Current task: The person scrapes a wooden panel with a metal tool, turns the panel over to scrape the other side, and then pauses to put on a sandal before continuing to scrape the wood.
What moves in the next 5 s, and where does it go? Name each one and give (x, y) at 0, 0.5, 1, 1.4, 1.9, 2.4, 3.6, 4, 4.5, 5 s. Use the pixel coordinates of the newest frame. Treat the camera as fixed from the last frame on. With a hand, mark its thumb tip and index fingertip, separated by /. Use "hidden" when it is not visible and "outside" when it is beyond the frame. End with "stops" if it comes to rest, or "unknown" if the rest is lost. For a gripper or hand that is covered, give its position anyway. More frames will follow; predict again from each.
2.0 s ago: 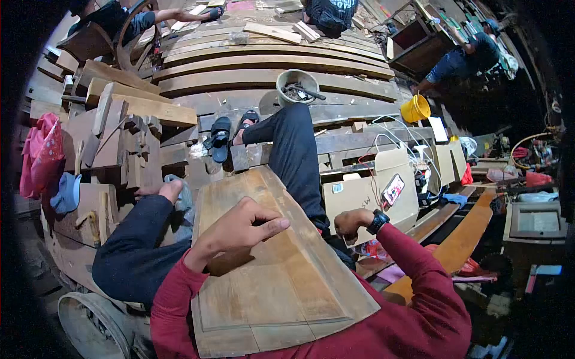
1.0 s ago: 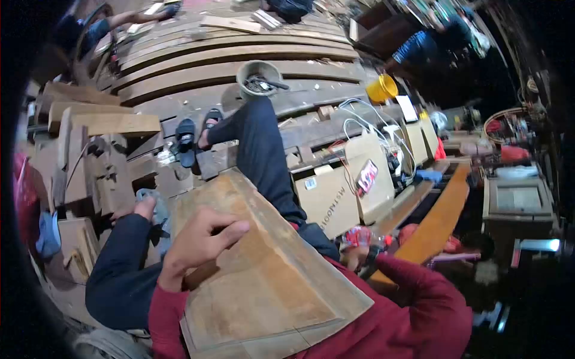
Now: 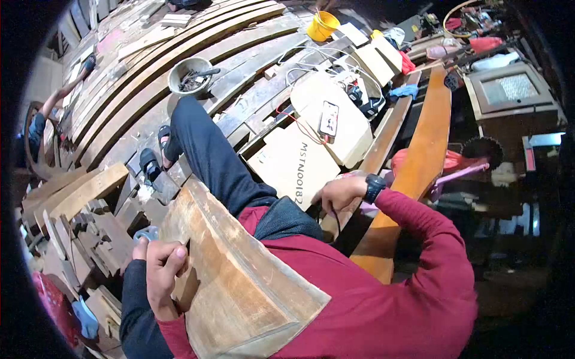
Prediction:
wooden panel: (232, 276) (222, 273) (231, 285) (225, 301) (205, 297) (205, 297) (226, 246) (232, 245) (225, 260) (230, 260)
metal scraper with tubular handle: (184, 249) hidden hidden hidden (127, 278) (133, 266) (214, 315) (207, 304) (217, 310) (201, 292)
thin black cable: (334, 211) (357, 187) (365, 196) (349, 211) hidden hidden hidden hidden hidden hidden
left hand: (181, 246)/(179, 271) (166, 245)/(166, 270) (200, 257)/(195, 276) (207, 277)/(205, 290) (91, 256)/(119, 268) (110, 248)/(133, 259) (151, 211)/(150, 214) (164, 214)/(162, 217) (195, 214)/(188, 214) (215, 195)/(208, 194)
right hand: (335, 211)/(332, 212) (336, 201)/(340, 201) (351, 197)/(350, 202) (299, 191)/(294, 185) (155, 213)/(137, 212) (149, 251)/(137, 250) (236, 320)/(212, 320) (228, 311)/(199, 308) (242, 317)/(214, 315) (229, 306)/(212, 304)

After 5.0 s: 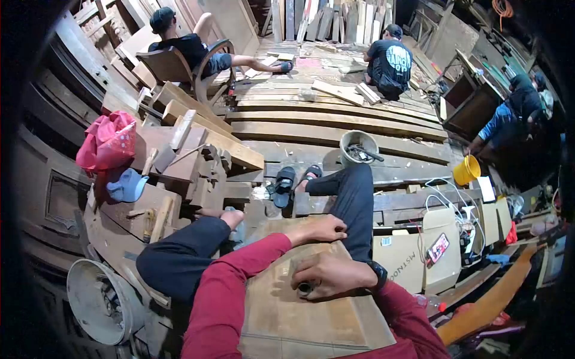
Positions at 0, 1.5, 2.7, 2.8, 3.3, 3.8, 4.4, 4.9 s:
wooden panel: (301, 287) (302, 297) (303, 291) (304, 291) (303, 289) (298, 293) stops
metal scraper with tubular handle: (301, 276) (300, 268) (304, 291) (296, 274) (303, 290) (310, 299) (326, 308) (314, 294)
right hand: (309, 302)/(298, 291) (313, 293)/(285, 268) (310, 312)/(295, 300) (302, 294)/(293, 282) (311, 310)/(289, 294) (316, 322)/(306, 302) (331, 332)/(326, 311) (317, 321)/(316, 300)

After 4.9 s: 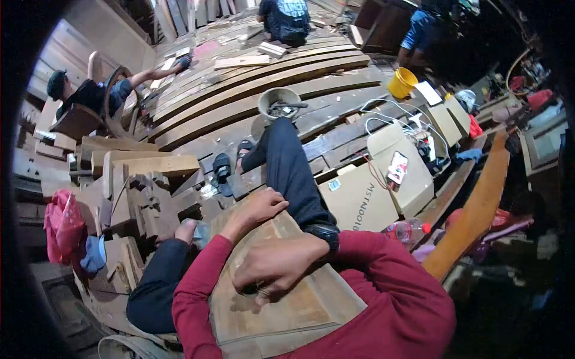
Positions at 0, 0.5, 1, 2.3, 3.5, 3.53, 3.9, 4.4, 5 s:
metal scraper with tubular handle: (248, 284) (238, 276) (245, 290) (260, 237) (262, 239) (263, 241) (265, 242) (262, 252) (269, 249)
left hand: (286, 205)/(281, 205) (287, 204)/(280, 206) (286, 203)/(284, 204) (251, 248)/(265, 241) (254, 251)/(267, 243) (254, 253)/(267, 246) (255, 253)/(270, 249) (254, 262)/(268, 257) (256, 258)/(271, 252)
right hand: (262, 310)/(255, 288) (254, 302)/(243, 286) (262, 311)/(248, 296) (390, 167)/(405, 176) (388, 167)/(406, 167) (388, 167)/(406, 167) (389, 166)/(404, 167) (390, 166)/(413, 163) (392, 151)/(406, 152)

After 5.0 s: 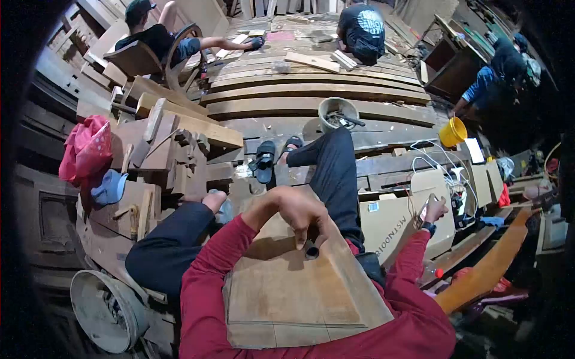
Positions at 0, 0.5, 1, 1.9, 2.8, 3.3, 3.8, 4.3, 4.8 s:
metal scraper with tubular handle: (311, 245) (312, 244) (315, 241) (290, 240) (290, 247) (297, 264) (296, 258) (288, 242) (287, 248)
left hand: (296, 249)/(312, 249) (300, 247)/(318, 238) (298, 237)/(319, 233) (262, 194)/(259, 193) (265, 194)/(257, 196) stops
right hand: (431, 194)/(442, 199) (329, 259)/(308, 234) (320, 259)/(306, 241) (301, 258)/(287, 242) (298, 275)/(285, 256) (314, 294)/(302, 275) (317, 292)/(302, 276) (305, 281)/(296, 266) (303, 275)/(294, 261)

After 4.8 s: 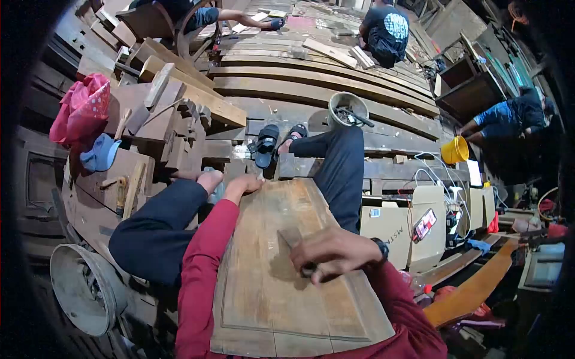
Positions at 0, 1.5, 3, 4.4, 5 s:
wooden panel: (289, 260) (280, 244) (279, 240) (291, 263) (292, 259)
right hand: (314, 285)/(304, 268) (314, 291)/(302, 269) (308, 285)/(297, 262) (319, 297)/(307, 284) (317, 303)/(304, 286)

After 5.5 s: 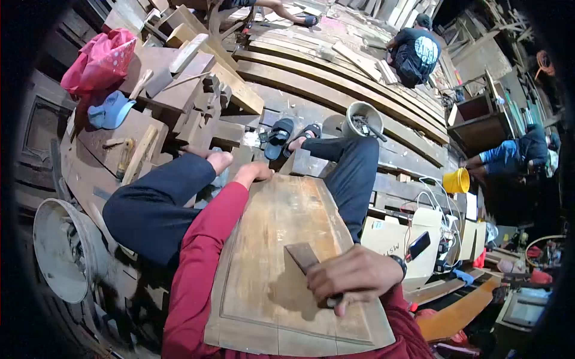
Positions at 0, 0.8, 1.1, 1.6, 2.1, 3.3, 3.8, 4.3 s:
wooden panel: (289, 258) (296, 259) (295, 259) (291, 259) (283, 260) (288, 262) (273, 258) (273, 252)
metal scraper with tubular handle: (313, 269) (296, 261) (296, 260) (314, 239) (318, 249) (340, 257) (337, 265) (333, 259)
right hand: (333, 311)/(317, 292) (319, 308)/(305, 285) (314, 305)/(302, 283) (325, 268)/(312, 248) (325, 284)/(313, 261) (367, 283)/(341, 265) (344, 297)/(336, 283) (333, 283)/(326, 256)

